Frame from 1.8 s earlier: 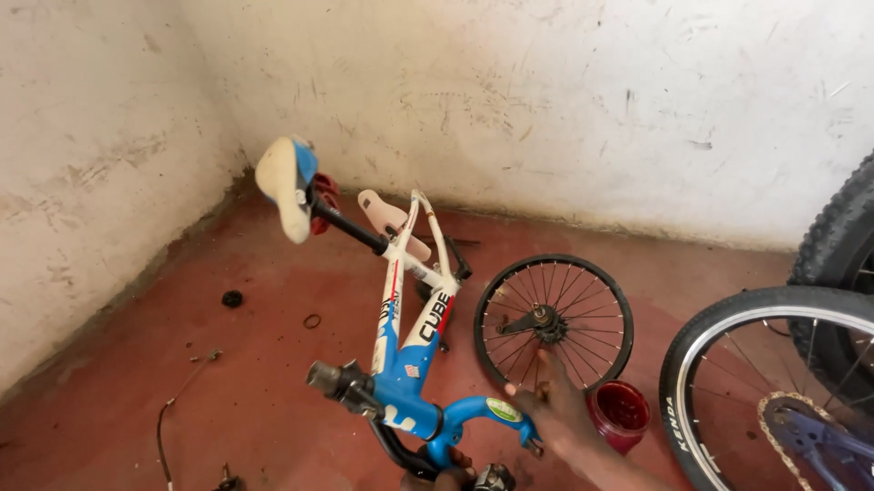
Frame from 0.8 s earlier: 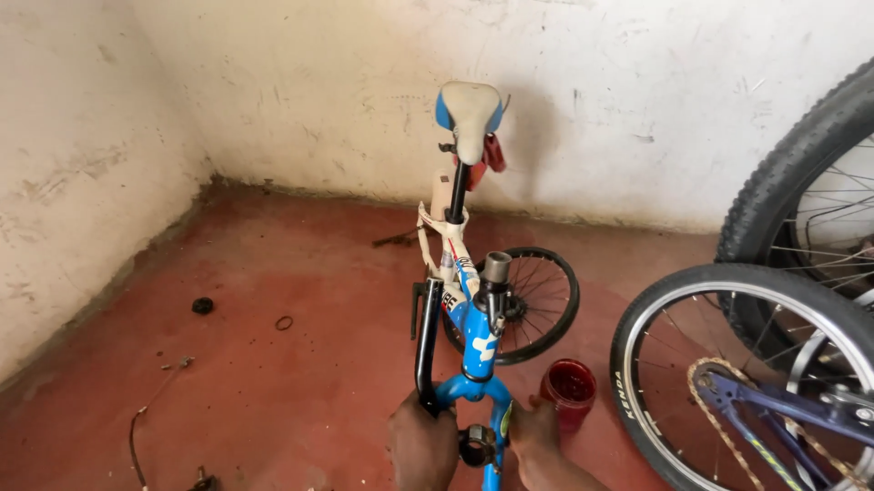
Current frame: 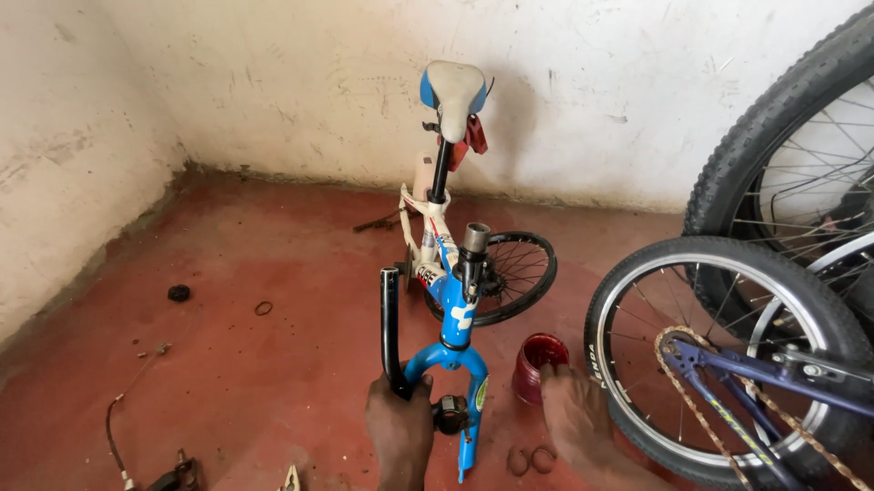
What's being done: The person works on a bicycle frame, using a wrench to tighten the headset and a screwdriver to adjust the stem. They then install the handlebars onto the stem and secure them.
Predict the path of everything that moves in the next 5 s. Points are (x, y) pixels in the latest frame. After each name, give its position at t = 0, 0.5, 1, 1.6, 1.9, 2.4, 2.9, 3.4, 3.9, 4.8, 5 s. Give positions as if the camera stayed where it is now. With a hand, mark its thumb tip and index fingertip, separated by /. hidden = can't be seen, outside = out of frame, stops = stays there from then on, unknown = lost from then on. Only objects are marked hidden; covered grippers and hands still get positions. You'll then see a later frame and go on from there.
black handlebar with stem: (430, 413) (443, 423) (430, 437) (390, 393) (368, 445) (331, 414) (305, 407) (343, 410) (333, 349) (406, 329) (451, 304)
dirty white rag: hidden outside outside (600, 486) (552, 373) (363, 291) (388, 344) (408, 350) (379, 329) outside outside
left hand: (423, 384)/(413, 374) (432, 393)/(407, 369) (410, 409)/(407, 411) (383, 329)/(402, 336) (333, 402)/(365, 378) (263, 289)/(318, 339) (261, 299)/(317, 335) (332, 328)/(340, 365) (308, 322)/(343, 315) (336, 283)/(379, 295) (408, 259)/(425, 264)
right hand: (558, 393)/(552, 379) (552, 371)/(554, 362) (585, 450)/(590, 452) outside/(627, 481) (555, 377)/(588, 370) (351, 369)/(357, 324) (261, 401)/(328, 393) (321, 298)/(387, 400) (244, 431)/(302, 365) (490, 296)/(504, 348) (522, 244)/(524, 266)

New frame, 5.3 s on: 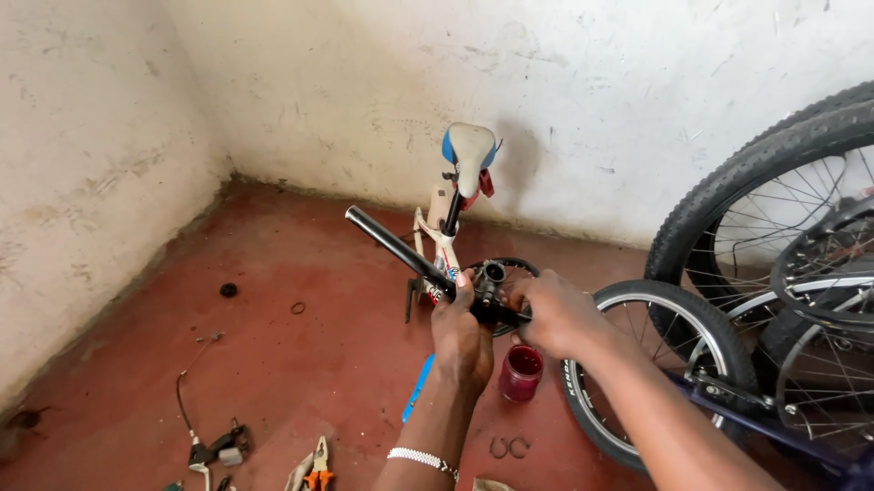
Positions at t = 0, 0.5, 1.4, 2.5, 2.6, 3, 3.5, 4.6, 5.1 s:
blue and white bicycle frame: (447, 262) (447, 262) (443, 264) (444, 294) (440, 288) (430, 289) (425, 295) (419, 313) (420, 312)
black handlebar with stem: (485, 303) (495, 295) (486, 287) (466, 283) (461, 283) (458, 274) (432, 279) (420, 288) (421, 289)
left hand: (457, 275)/(467, 273) (481, 270)/(478, 280) (486, 312)/(478, 258) (479, 370)/(434, 311) (474, 362)/(432, 308) (462, 345)/(429, 327) (448, 333)/(429, 353) (437, 348)/(431, 357) (443, 354)/(431, 354)
right hand: (513, 342)/(518, 308) (516, 308)/(523, 295) (504, 314)/(513, 293) (481, 300)/(477, 248) (476, 294)/(470, 245) (465, 281)/(447, 240) (452, 290)/(429, 245) (429, 299)/(431, 280) (439, 296)/(440, 270)

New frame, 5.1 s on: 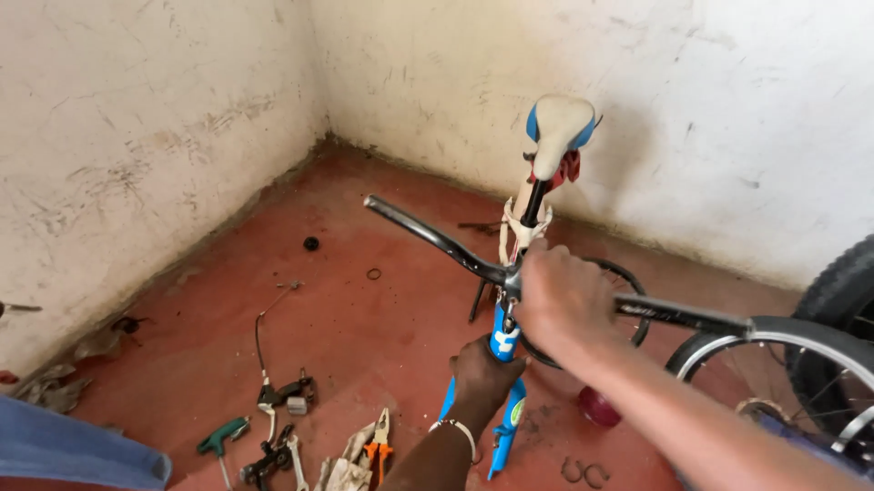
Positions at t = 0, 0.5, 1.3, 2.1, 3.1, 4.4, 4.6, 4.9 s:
blue and white bicycle frame: (507, 311) (498, 299) (502, 308) (498, 308) (498, 314) (491, 316) (489, 302) (500, 314)
black handlebar with stem: (522, 284) (506, 274) (518, 283) (513, 288) (509, 294) (514, 307) (524, 294) (550, 306)
green T-handle hex wrench: (223, 441) (223, 441) (223, 441) (223, 441) (223, 441) (403, 275) (394, 279) (414, 287)
left hand: (523, 362)/(508, 360) (520, 356)/(505, 375) (507, 347)/(495, 363) (507, 344)/(492, 361) (523, 363)/(490, 370) (417, 274)/(424, 262) (421, 282)/(412, 273) (445, 288)/(444, 268)
right hand: (541, 296)/(548, 266) (517, 274)/(491, 235) (555, 298)/(500, 246) (533, 292)/(533, 262) (540, 276)/(536, 266) (524, 299)/(533, 273) (555, 294)/(552, 269) (556, 304)/(574, 294)

